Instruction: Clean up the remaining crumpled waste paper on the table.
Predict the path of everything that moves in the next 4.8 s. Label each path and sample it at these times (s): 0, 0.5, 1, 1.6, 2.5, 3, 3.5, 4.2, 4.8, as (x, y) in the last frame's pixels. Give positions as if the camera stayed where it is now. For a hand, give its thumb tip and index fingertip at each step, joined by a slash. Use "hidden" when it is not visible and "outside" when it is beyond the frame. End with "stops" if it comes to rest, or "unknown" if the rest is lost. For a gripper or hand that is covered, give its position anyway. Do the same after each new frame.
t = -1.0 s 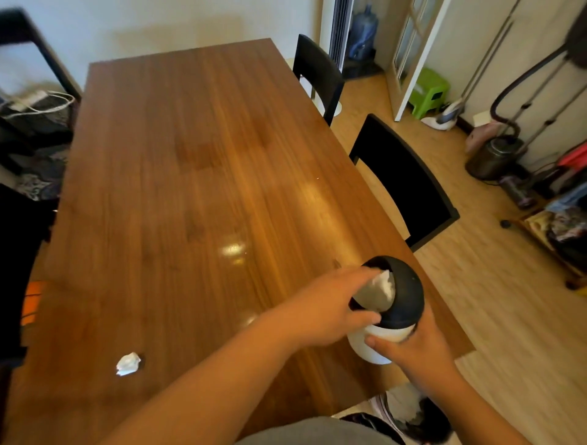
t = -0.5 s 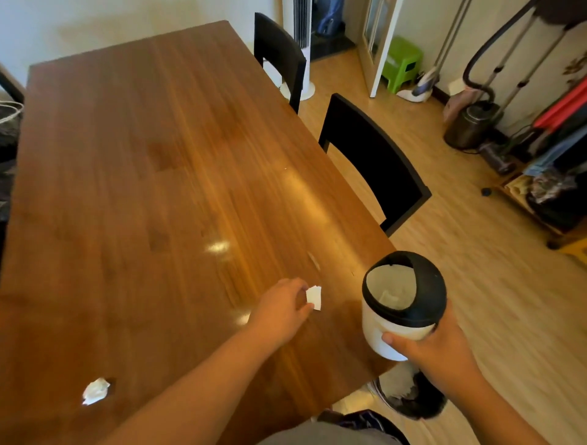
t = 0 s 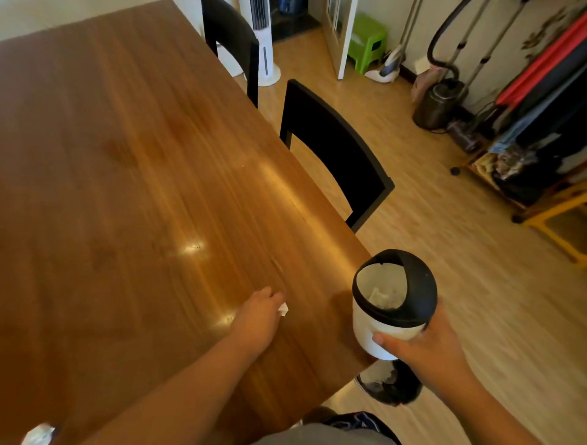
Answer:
small white trash bin with black lid: (393, 301) (365, 281) (333, 272) (153, 353) (91, 410) (140, 371) (151, 336) (164, 328) (167, 355)
crumpled white paper: (39, 435) (39, 435) (39, 435) (38, 435) outside hidden hidden hidden hidden
crumpled white paper: (283, 309) (222, 252) hidden hidden hidden hidden hidden hidden hidden
left hand: (277, 307)/(282, 298) (220, 249)/(226, 254) (297, 276)/(297, 252) outside/(26, 437) outside (64, 416)/(66, 370) (130, 434)/(89, 398) (126, 435)/(91, 402) outside
right hand: (372, 339)/(417, 282) (351, 319)/(385, 257) (320, 312)/(342, 243) (151, 405)/(159, 315) outside/(110, 362) (129, 430)/(151, 332) (149, 389)/(150, 318) (150, 379)/(178, 301) (167, 408)/(173, 329)

